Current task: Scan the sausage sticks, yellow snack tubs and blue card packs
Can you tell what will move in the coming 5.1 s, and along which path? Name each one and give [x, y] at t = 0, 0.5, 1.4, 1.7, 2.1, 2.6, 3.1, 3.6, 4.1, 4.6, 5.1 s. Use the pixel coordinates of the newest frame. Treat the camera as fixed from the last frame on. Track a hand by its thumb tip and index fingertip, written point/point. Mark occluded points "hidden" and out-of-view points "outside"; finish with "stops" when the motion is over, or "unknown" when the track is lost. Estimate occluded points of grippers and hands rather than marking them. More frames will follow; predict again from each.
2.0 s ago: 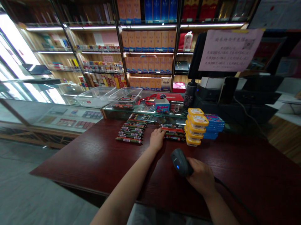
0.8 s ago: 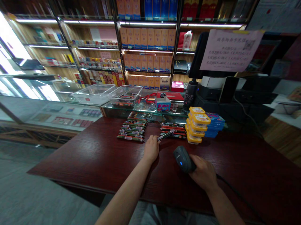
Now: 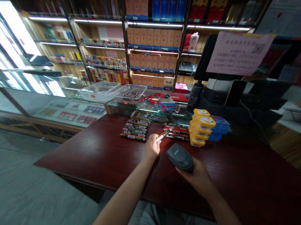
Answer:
dark gray barcode scanner: [181, 158] [184, 157] [186, 160] [187, 160] [186, 160] [186, 159] [185, 159] [187, 157] [186, 159] [186, 160] [184, 155]
red and green sausage stick: [164, 134] [165, 134] [137, 142] [130, 141] stops
red sausage stick: hidden hidden hidden hidden hidden [178, 137] [177, 142] [168, 135] stops
left hand: [159, 142]/[160, 139] [160, 141]/[159, 138] [131, 142]/[133, 138] [126, 142]/[128, 135] [130, 143]/[130, 134] [167, 140]/[170, 135] [166, 144]/[167, 141] [160, 142]/[161, 139] [159, 141]/[160, 138] [159, 141]/[159, 138] [161, 141]/[162, 136]
right hand: [177, 167]/[175, 157] [185, 165]/[185, 158] [190, 166]/[189, 158] [191, 166]/[189, 159] [191, 166]/[189, 158] [192, 166]/[189, 158] [191, 166]/[189, 158] [189, 164]/[188, 155] [184, 168]/[182, 158] [184, 168]/[182, 161] [188, 161]/[188, 154]

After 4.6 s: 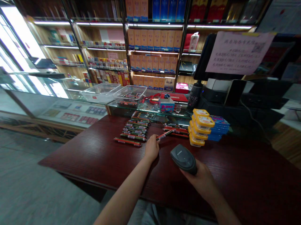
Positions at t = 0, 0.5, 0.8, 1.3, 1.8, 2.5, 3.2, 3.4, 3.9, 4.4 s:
red sausage stick: [165, 134] [167, 134] [163, 132] [139, 117] [140, 117] hidden hidden hidden hidden hidden
red sausage stick: hidden hidden hidden hidden hidden hidden [176, 128] [169, 132] [165, 134] [165, 134]
left hand: [158, 141]/[159, 138] [160, 141]/[161, 136] [156, 134]/[158, 130] [135, 119]/[136, 118] [136, 117]/[136, 116] [154, 126]/[157, 124] [168, 131]/[169, 129] [163, 137]/[161, 133] [159, 141]/[159, 137] [159, 141]/[159, 138]
right hand: [183, 168]/[181, 161] [187, 161]/[186, 154] [188, 164]/[187, 157] [185, 166]/[183, 159] [186, 168]/[183, 158] [188, 163]/[185, 156] [189, 164]/[186, 155] [187, 164]/[185, 156] [181, 165]/[181, 159] [181, 161]/[180, 156]

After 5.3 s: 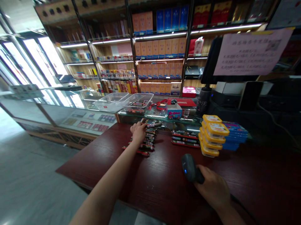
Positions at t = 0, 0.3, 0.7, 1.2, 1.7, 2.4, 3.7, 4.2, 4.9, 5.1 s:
dark green sausage stick: hidden hidden hidden [185, 142] [181, 142] [176, 143] [177, 142] [163, 129] [148, 128] [148, 128]
left hand: [146, 129]/[148, 126] [143, 128]/[146, 126] [143, 128]/[144, 124] [167, 134]/[169, 132] unknown
right hand: [198, 176]/[195, 169] [196, 175]/[194, 168] [196, 177]/[193, 168] [197, 174]/[194, 166] [199, 175]/[197, 166] [196, 175]/[195, 168] [199, 174]/[199, 168] [203, 180]/[198, 172] stops

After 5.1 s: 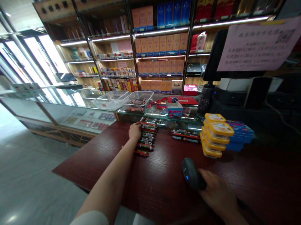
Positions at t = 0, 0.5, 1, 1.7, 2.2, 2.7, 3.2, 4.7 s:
dark gray barcode scanner: [192, 174] [192, 174] [192, 172] [195, 171] [194, 170] [195, 170] [195, 166] [192, 171]
dark green sausage stick: hidden hidden [187, 131] [176, 142] [176, 143] [176, 142] [177, 143] [146, 129]
left hand: [140, 128]/[142, 126] [170, 134]/[174, 131] [175, 133]/[177, 134] [170, 151]/[168, 150] [171, 151]/[169, 150] [170, 151]/[169, 150] [170, 151]/[170, 148] [139, 130]/[140, 127]
right hand: [203, 183]/[196, 175] [203, 182]/[196, 174] [202, 181]/[197, 174] [204, 182]/[199, 173] [191, 181]/[191, 172] [191, 181]/[191, 173] [198, 176]/[199, 170] [200, 179]/[197, 173]

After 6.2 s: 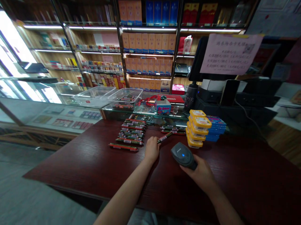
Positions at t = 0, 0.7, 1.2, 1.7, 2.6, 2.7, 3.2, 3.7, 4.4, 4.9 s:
red and green sausage stick: [166, 137] [166, 137] [163, 134] [135, 125] [135, 124] hidden hidden hidden hidden hidden
dark green sausage stick: hidden hidden hidden hidden hidden hidden [175, 128] [174, 128] [164, 135] [164, 136]
left hand: [159, 144]/[159, 143] [159, 144]/[159, 142] [156, 141]/[157, 137] [126, 131]/[132, 127] [129, 128]/[133, 124] [134, 128]/[138, 123] [165, 132]/[168, 128] [163, 131]/[165, 130] [157, 143]/[157, 141] [158, 143]/[157, 140]
right hand: [182, 164]/[182, 159] [182, 163]/[182, 159] [187, 166]/[186, 162] [187, 168]/[186, 163] [187, 167]/[185, 164] [187, 167]/[185, 164] [187, 167]/[185, 163] [188, 167]/[185, 162] [181, 163]/[182, 157] [182, 162]/[181, 156]

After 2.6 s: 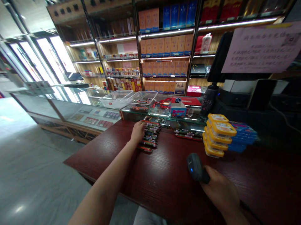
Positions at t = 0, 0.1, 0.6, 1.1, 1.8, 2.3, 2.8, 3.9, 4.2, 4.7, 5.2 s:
dark gray barcode scanner: [197, 168] [197, 168] [196, 167] [197, 167] [201, 162] [201, 162] [199, 168] stops
dark green sausage stick: hidden hidden [190, 131] [189, 131] [179, 137] [178, 139] [177, 140] [147, 144] stops
left hand: [144, 128]/[147, 124] [148, 128]/[152, 124] [179, 135]/[182, 131] [178, 133]/[179, 133] [171, 146]/[171, 143] [171, 146]/[171, 143] [170, 144]/[172, 140] [142, 144]/[146, 137] [136, 147]/[142, 137] [138, 148]/[142, 137] [141, 150]/[145, 137]
right hand: [203, 176]/[201, 172] [204, 176]/[201, 172] [204, 175]/[201, 171] [205, 176]/[201, 170] [197, 170]/[198, 164] [198, 169]/[197, 163] [205, 176]/[204, 168] [204, 177]/[203, 172] stops

